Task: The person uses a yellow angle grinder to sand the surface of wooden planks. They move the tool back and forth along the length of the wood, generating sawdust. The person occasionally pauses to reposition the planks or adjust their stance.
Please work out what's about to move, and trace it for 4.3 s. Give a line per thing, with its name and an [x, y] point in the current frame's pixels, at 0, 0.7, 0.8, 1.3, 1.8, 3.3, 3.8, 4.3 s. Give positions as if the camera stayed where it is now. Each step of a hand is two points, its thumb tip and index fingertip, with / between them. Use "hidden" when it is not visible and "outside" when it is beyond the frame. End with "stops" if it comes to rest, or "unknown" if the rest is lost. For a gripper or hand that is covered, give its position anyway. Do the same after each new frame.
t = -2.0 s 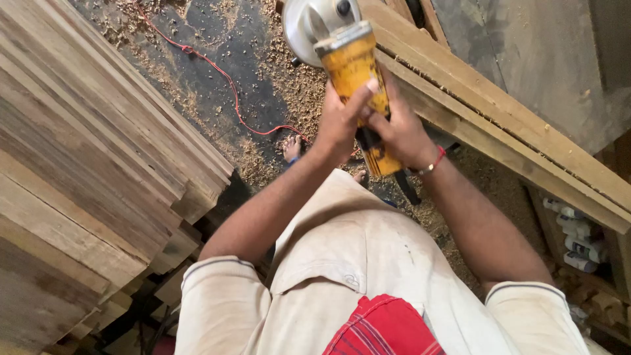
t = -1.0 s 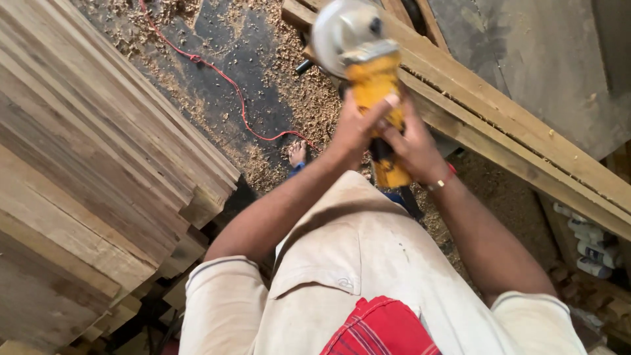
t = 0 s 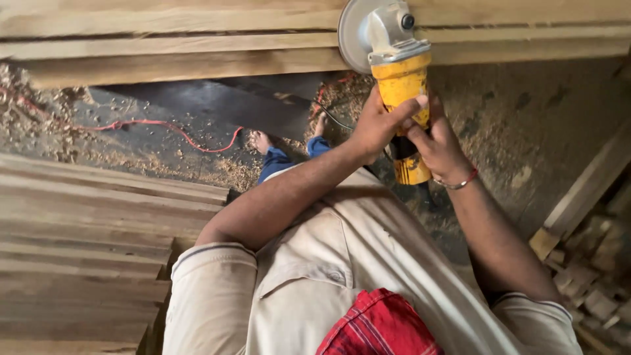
yellow angle grinder: [400, 84] [413, 91] [375, 88] [251, 82] [335, 86] [355, 72] [350, 100] [437, 113]
bunch of long wooden planks: [454, 30] [454, 30] [454, 30] [454, 30] [454, 30] [413, 47] [430, 62] [405, 114]
left hand: [420, 100]/[411, 86] [429, 108]/[423, 93] [389, 104]/[383, 86] [261, 93]/[258, 75] [351, 104]/[340, 83] [378, 92]/[359, 70] [372, 112]/[356, 94] [464, 135]/[432, 91]
right hand: [406, 123]/[417, 86] [412, 130]/[425, 89] [376, 129]/[391, 86] [267, 124]/[273, 65] [345, 128]/[357, 80] [421, 94]/[442, 24] [414, 97]/[434, 31] [435, 179]/[449, 121]

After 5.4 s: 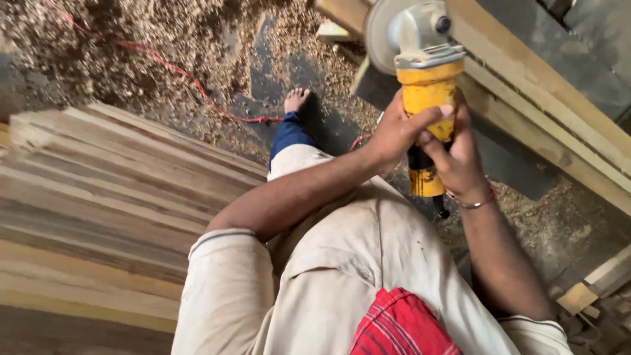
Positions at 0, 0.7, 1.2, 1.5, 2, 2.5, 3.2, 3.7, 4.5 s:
yellow angle grinder: [428, 94] [391, 84] [381, 81] [393, 96] [453, 115] [381, 72] [391, 80] [402, 79] [453, 109]
left hand: [443, 112]/[439, 86] [407, 106]/[401, 82] [398, 102]/[395, 82] [410, 119]/[405, 96] [467, 141]/[468, 127] [400, 94]/[394, 75] [413, 102]/[404, 79] [420, 101]/[413, 77] [465, 134]/[466, 119]
right hand: [422, 136]/[444, 87] [389, 132]/[416, 79] [384, 129]/[407, 78] [389, 141]/[409, 92] [444, 150]/[472, 112] [377, 125]/[409, 70] [390, 127]/[424, 73] [399, 126]/[431, 77] [448, 145]/[477, 108]

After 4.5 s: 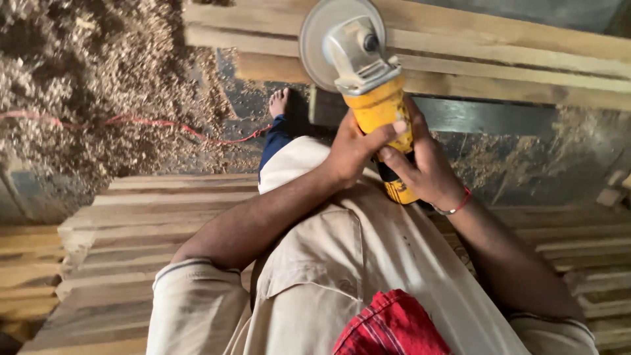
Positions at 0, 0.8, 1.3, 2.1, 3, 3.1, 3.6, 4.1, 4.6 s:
yellow angle grinder: [376, 106] [594, 136] [484, 105] [190, 85] [511, 145] [531, 153] [591, 159] [541, 139] [595, 159]
left hand: [398, 129]/[399, 107] [613, 160]/[591, 145] [500, 124]/[483, 101] [204, 101]/[211, 80] [521, 172]/[516, 157] [543, 177]/[533, 163] [609, 172]/[587, 166] [550, 159]/[538, 149] [619, 158]/[600, 157]
right hand: [383, 149]/[403, 94] [597, 165]/[595, 138] [481, 146]/[510, 100] [218, 132]/[221, 62] [506, 181]/[531, 143] [528, 187]/[556, 153] [601, 182]/[604, 158] [537, 177]/[550, 148] [601, 175]/[607, 158]

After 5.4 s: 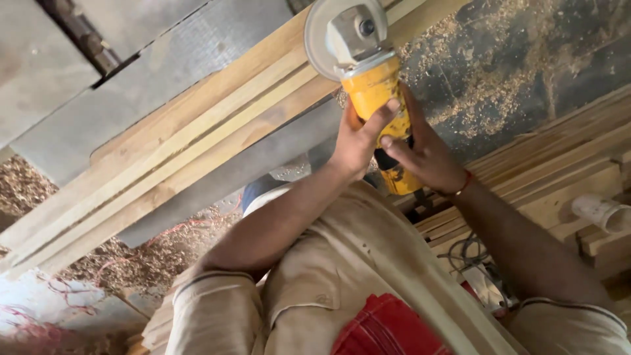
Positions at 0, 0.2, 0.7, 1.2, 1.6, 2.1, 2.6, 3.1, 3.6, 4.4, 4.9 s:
yellow angle grinder: [373, 92] [333, 111] [196, 155] [84, 209] outside [159, 164] [346, 65] [473, 6] [228, 124] [52, 248] [113, 182]
left hand: [392, 104]/[385, 88] [352, 125]/[344, 105] [213, 163]/[210, 140] [86, 219]/[94, 195] outside/[10, 258] [171, 176]/[174, 152] [381, 86]/[375, 56] [515, 11]/[499, 5] [243, 137]/[240, 109] [51, 262]/[65, 230] [122, 186]/[123, 163]
right hand: [384, 141]/[402, 81] [350, 156]/[360, 99] [221, 196]/[209, 135] [122, 237]/[94, 187] [44, 288]/[6, 245] [189, 198]/[172, 143] [355, 118]/[355, 62] [467, 49]/outside [249, 167]/[240, 114] [92, 266]/[60, 220] [133, 220]/[107, 171]

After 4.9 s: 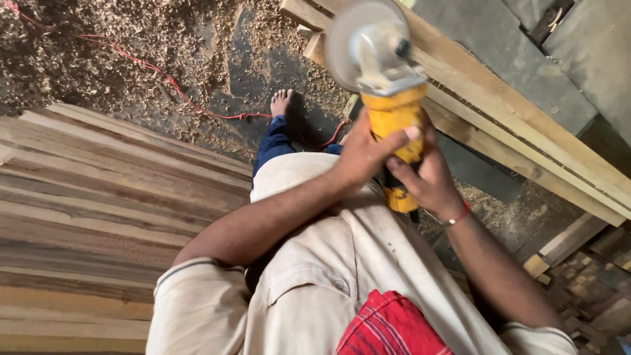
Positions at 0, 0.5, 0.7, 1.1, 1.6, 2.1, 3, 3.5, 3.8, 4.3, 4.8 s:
yellow angle grinder: [392, 111] [388, 111] [340, 86] [400, 127] [480, 178] [535, 228] [595, 261] [599, 258] [588, 235] [606, 233] [612, 235]
left hand: [410, 131]/[398, 102] [406, 133]/[400, 104] [360, 108]/[357, 85] [418, 150]/[417, 129] [490, 205]/[490, 185] [545, 254]/[537, 235] [610, 279]/[584, 263] [614, 263]/[592, 264] [597, 249]/[581, 238] [604, 243]/[583, 231] [613, 245]/[582, 227]
right hand: [388, 161]/[409, 105] [382, 161]/[403, 108] [349, 143]/[375, 83] [393, 171]/[419, 123] [468, 216]/[488, 180] [525, 258]/[540, 232] [598, 278]/[593, 259] [612, 267]/[601, 253] [575, 260]/[579, 246] [607, 259]/[603, 241] [622, 262]/[616, 244]

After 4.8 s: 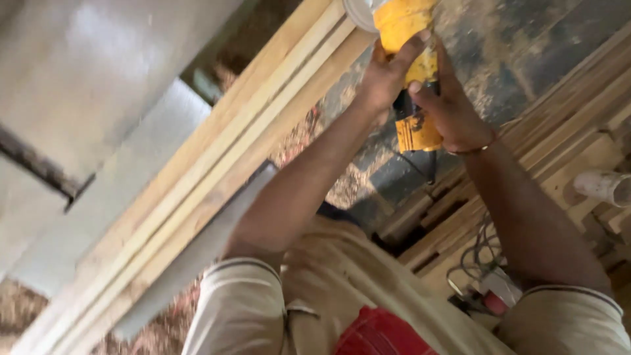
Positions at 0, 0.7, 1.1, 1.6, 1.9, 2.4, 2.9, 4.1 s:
yellow angle grinder: [406, 37] [319, 145] [425, 42] [460, 19] [357, 106] [249, 196] [159, 269] [205, 230]
left hand: [424, 37]/[412, 36] [334, 159]/[328, 138] [440, 51]/[433, 42] [479, 17]/[463, 20] [376, 112]/[362, 94] [267, 199]/[261, 179] [169, 270]/[170, 249] [221, 237]/[225, 216]
right hand: [410, 87]/[426, 29] [344, 194]/[349, 136] [432, 89]/[451, 39] [466, 61]/[466, 12] [383, 152]/[380, 95] [278, 236]/[259, 185] [187, 299]/[163, 255] [230, 265]/[212, 219]

